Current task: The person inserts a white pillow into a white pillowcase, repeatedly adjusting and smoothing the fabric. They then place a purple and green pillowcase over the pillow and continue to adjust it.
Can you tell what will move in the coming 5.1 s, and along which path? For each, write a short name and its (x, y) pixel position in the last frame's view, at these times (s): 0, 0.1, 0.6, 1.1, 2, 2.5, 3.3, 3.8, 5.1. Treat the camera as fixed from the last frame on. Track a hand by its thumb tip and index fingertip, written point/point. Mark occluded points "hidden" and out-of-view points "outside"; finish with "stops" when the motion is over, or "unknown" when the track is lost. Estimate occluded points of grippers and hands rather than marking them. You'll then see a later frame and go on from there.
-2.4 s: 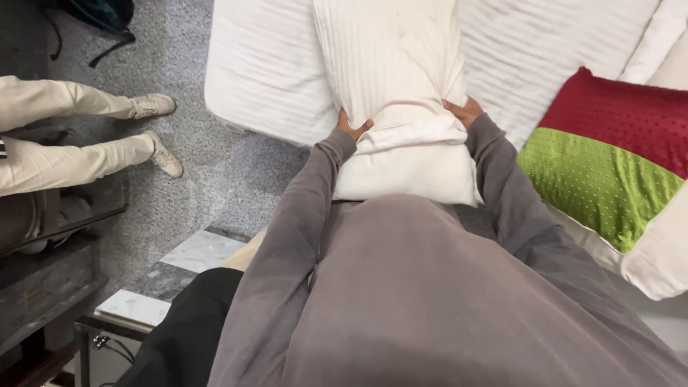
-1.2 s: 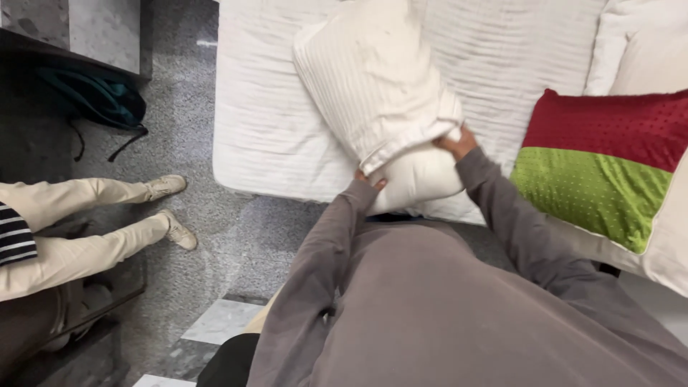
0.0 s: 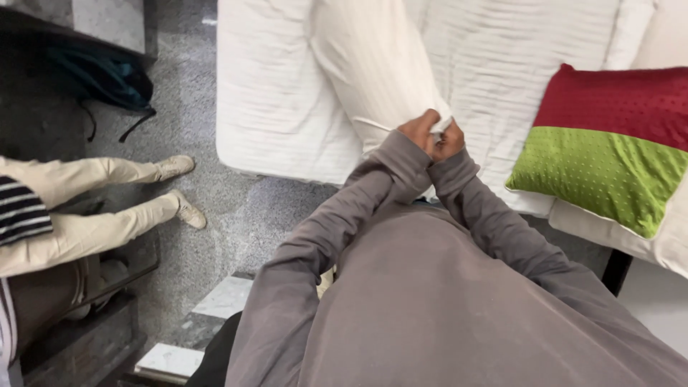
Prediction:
white striped pillowcase: (378, 70) (382, 69) (414, 56) (429, 58) (423, 65) (360, 63) (323, 83) (359, 85) (341, 89)
long white pillow: (389, 108) (395, 103) (433, 129) (448, 130) (474, 87) (411, 76) (349, 105) (367, 92) (360, 118)
left hand: (427, 132)/(434, 118) (435, 129)/(442, 120) (375, 136)/(362, 109) (401, 116)/(399, 106) (391, 141)/(395, 124) (377, 116)/(355, 94) (333, 146)/(337, 131) (410, 148)/(421, 134) (341, 158)/(334, 140)
right hand: (420, 132)/(427, 115) (429, 124)/(432, 116) (494, 87)/(500, 63) (467, 141)/(433, 138) (415, 112)/(418, 98) (395, 111)/(414, 77) (339, 139)/(348, 91) (368, 132)/(364, 115) (366, 172)/(341, 156)

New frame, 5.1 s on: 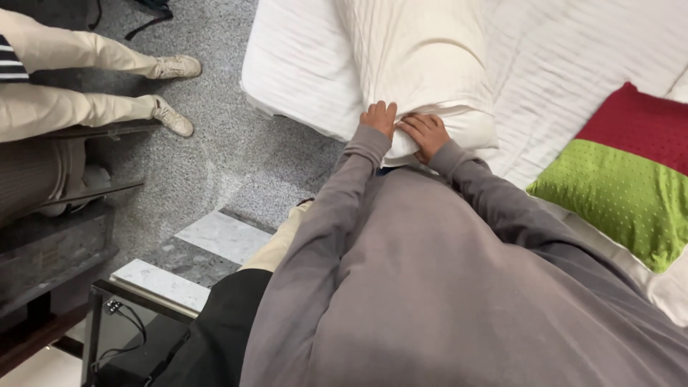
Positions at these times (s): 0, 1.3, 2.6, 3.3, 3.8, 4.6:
white striped pillowcase: (421, 54) (423, 78) (427, 53) (424, 80) (408, 77) (391, 27)
long white pillow: (430, 91) (422, 92) (426, 65) (424, 80) (408, 77) (391, 27)
left hand: (393, 128)/(392, 106) (355, 161)/(354, 153) (424, 135)/(414, 108) (350, 167)/(336, 156) (352, 140)/(354, 132) (356, 124)/(343, 104)
right hand: (417, 150)/(399, 126) (470, 157)/(472, 145) (467, 151)/(450, 149) (450, 178)/(446, 175) (443, 124)/(449, 114) (372, 53)/(411, 15)

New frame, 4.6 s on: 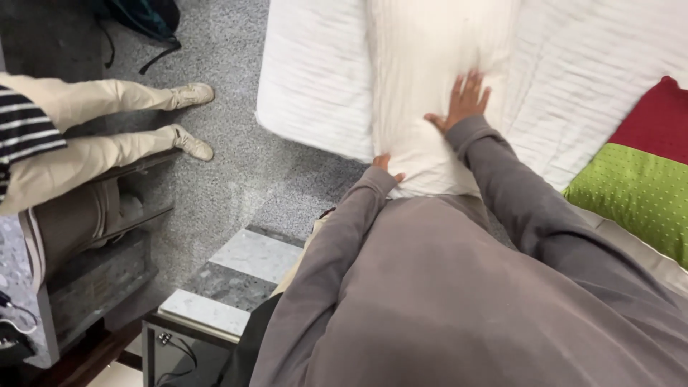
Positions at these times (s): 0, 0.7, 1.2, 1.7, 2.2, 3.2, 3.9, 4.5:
white striped pillowcase: (439, 81) (456, 51) (450, 43) (450, 41) (473, 67) (513, 119) (499, 116) (491, 145)
long white pillow: (439, 81) (456, 51) (450, 43) (450, 41) (473, 67) (484, 148) (479, 147) (491, 145)
left hand: (404, 175)/(387, 153) (426, 32)/(391, 32) (414, 32)/(391, 34) (395, 48)/(380, 43) (432, 121)/(401, 117) (381, 132)/(381, 127) (450, 211)/(432, 194) (447, 187)/(421, 177)
right hand: (423, 116)/(462, 72) (515, 8)/(529, 15) (475, 0)/outside (485, 70)/(520, 47) (521, 87)/(535, 87) (569, 172)/(596, 136) (605, 123)/(601, 114) (528, 211)/(541, 204)

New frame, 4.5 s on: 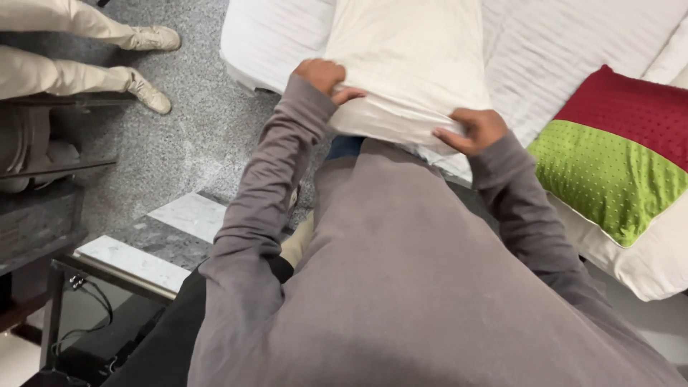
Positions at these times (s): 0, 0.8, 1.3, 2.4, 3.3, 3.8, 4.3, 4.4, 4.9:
white striped pillowcase: (406, 59) (405, 74) (398, 50) outside (374, 16) (362, 3) outside outside outside
long white pillow: (406, 59) (405, 74) (398, 50) outside (374, 16) (362, 3) outside outside outside
left hand: (364, 103)/(339, 88) (370, 152)/(355, 150) (375, 98)/(341, 64) (347, 24)/(327, 13) (335, 43)/(334, 47) (323, 46)/(321, 53) (332, 4)/(339, 21) (342, 2)/(343, 10) (360, 42)/(340, 24)
right hand: (436, 135)/(450, 132) (426, 158)/(436, 165) (433, 84)/(445, 84) outside unknown

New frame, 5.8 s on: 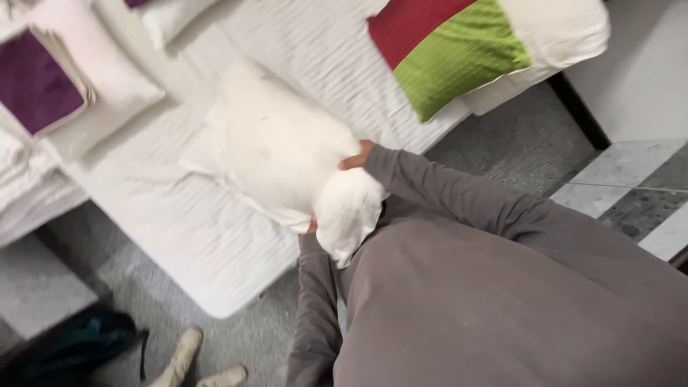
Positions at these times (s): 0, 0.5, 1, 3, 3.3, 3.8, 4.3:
white striped pillowcase: (290, 156) (351, 39) (513, 2) (484, 65) stops
long white pillow: (290, 156) (351, 39) (513, 2) (484, 65) stops
left hand: (334, 198)/(326, 181) (368, 138)/(369, 118) (488, 61)/(485, 36) (539, 25)/(536, 20) (325, 88)/(312, 93) (210, 325)/(193, 364) (161, 212)/(138, 226)
right hand: (337, 167)/(343, 146) (441, 109)/(443, 76) (610, 34)/outside unknown

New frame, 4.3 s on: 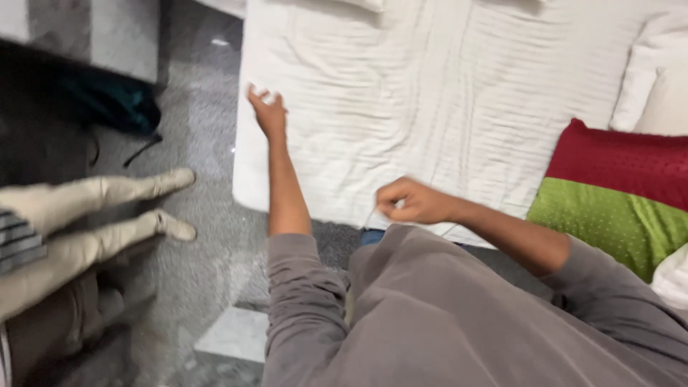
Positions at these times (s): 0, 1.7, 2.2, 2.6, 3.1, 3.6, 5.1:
purple and green pillowcase: hidden hidden (406, 45) (354, 150) (355, 177) (364, 201) (389, 189)
small white square cushion: hidden hidden (417, 82) (378, 152) (387, 157) stops
left hand: (279, 96)/(251, 84) (319, 98)/(270, 105) (323, 95)/(273, 104) (318, 150)/(311, 139) (337, 187)/(328, 174) (333, 200)/(338, 185) (371, 205)/(351, 182)

